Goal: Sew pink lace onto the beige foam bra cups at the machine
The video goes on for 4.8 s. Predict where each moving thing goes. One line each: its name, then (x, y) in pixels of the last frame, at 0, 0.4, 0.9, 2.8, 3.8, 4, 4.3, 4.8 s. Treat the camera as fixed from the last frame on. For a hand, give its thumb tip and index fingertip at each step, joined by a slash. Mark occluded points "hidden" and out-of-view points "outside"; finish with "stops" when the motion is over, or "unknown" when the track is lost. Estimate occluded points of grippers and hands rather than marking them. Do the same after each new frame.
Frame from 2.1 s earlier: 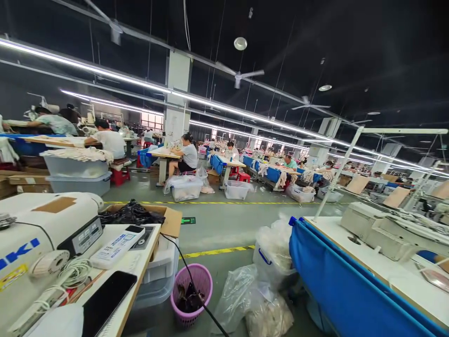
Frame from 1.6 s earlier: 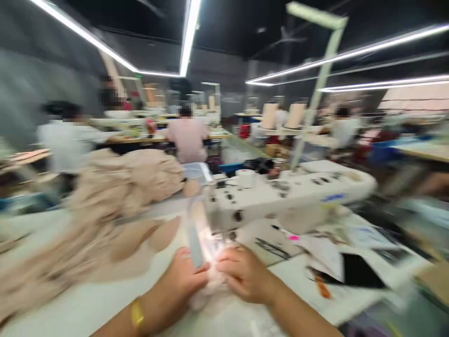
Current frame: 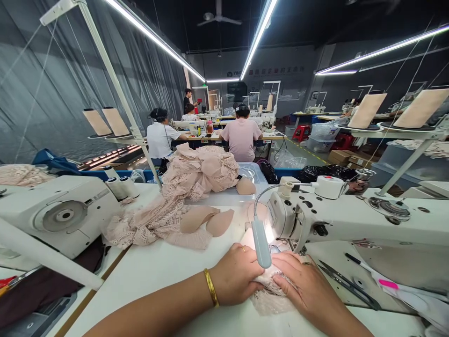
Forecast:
beige foam bra cup with pink lace: (270, 286) (272, 276) (272, 276) (274, 280) (270, 288) (269, 291) (261, 295) (265, 291)
black thread snips: (351, 285) (351, 285) (351, 285) (351, 285) (323, 277) (294, 281) (262, 275) (265, 275)
left hand: (262, 291)/(257, 279) (258, 266)/(260, 268) (260, 264)/(261, 269) (252, 277)/(257, 278) (249, 289)/(250, 291) (250, 293)/(250, 297) (255, 297)/(252, 297) (252, 293)/(251, 295)
right hand: (277, 274)/(270, 266) (282, 269)/(275, 258) (284, 270)/(276, 259) (289, 269)/(284, 268) (321, 278)/(316, 276) (293, 282)/(290, 279) (271, 277)/(268, 285) (276, 270)/(275, 277)

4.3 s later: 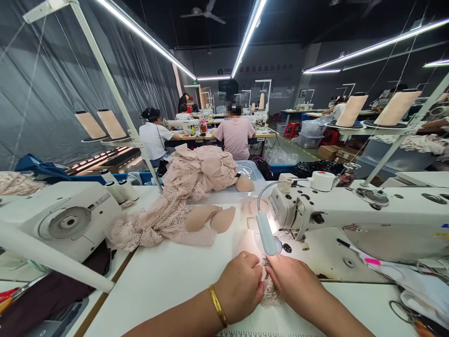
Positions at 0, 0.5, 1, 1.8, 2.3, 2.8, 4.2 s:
beige foam bra cup with pink lace: (267, 281) (270, 278) (257, 277) (259, 279) (260, 279) (261, 280) (265, 281)
black thread snips: (267, 263) (270, 263) (274, 263) (276, 264) stops
left hand: (262, 284)/(259, 284) (259, 281)/(258, 282) (252, 253)/(242, 255) (257, 257)/(245, 259) (258, 259)/(246, 263) (258, 258)/(246, 262) (256, 261)/(248, 266)
right hand: (275, 265)/(273, 271) (279, 258)/(279, 265) (268, 263)/(268, 264) (270, 260)/(267, 260) (271, 260)/(268, 261) stops

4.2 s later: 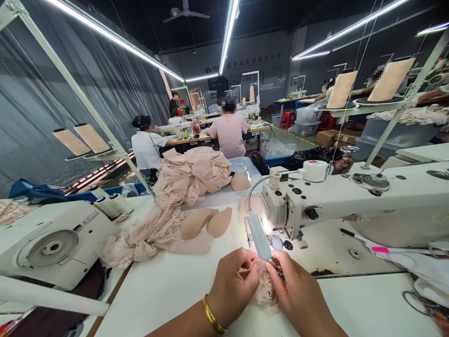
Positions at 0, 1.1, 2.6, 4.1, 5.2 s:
black thread snips: (276, 267) (276, 268) (281, 271) (290, 271) (272, 270)
left hand: (253, 267)/(243, 274) (252, 264)/(244, 275) (258, 270)/(252, 279) (257, 269)/(255, 271) (257, 267)/(258, 274)
right hand: (271, 263)/(270, 262) (271, 265)/(268, 261) (268, 261)/(277, 280) (273, 265)/(273, 260) (271, 272)/(268, 262)

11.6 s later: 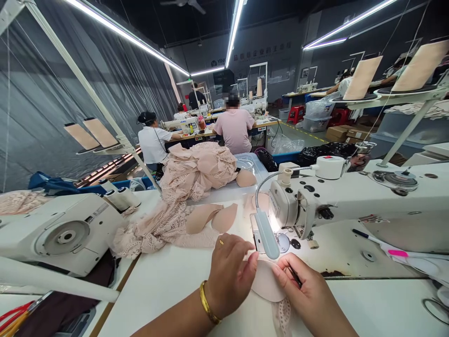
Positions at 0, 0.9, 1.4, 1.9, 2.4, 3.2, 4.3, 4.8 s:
beige foam bra cup with pink lace: (268, 282) (269, 298) stops
black thread snips: (295, 275) (293, 276) (281, 271) (281, 271) (282, 272) (284, 271) stops
left hand: (252, 254)/(255, 253) (266, 271)/(263, 281) (262, 271)/(258, 283) (263, 272)/(256, 283) stops
right hand: (274, 265)/(284, 284) (275, 267)/(280, 276) (277, 272)/(272, 262) (277, 271)/(273, 261) (276, 272)/(272, 263) (276, 268)/(274, 267) (278, 265)/(275, 265) unknown

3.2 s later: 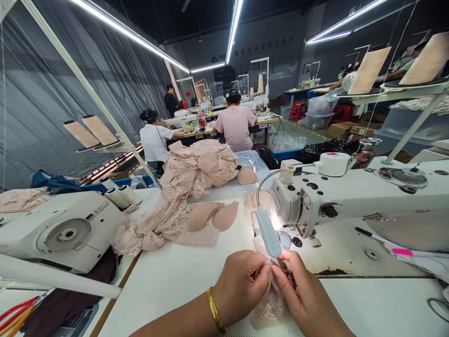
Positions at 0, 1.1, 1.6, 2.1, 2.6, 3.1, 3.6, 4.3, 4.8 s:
black thread snips: (286, 270) (290, 271) (288, 272) (285, 272) (283, 272) (280, 273) hidden hidden (294, 276)

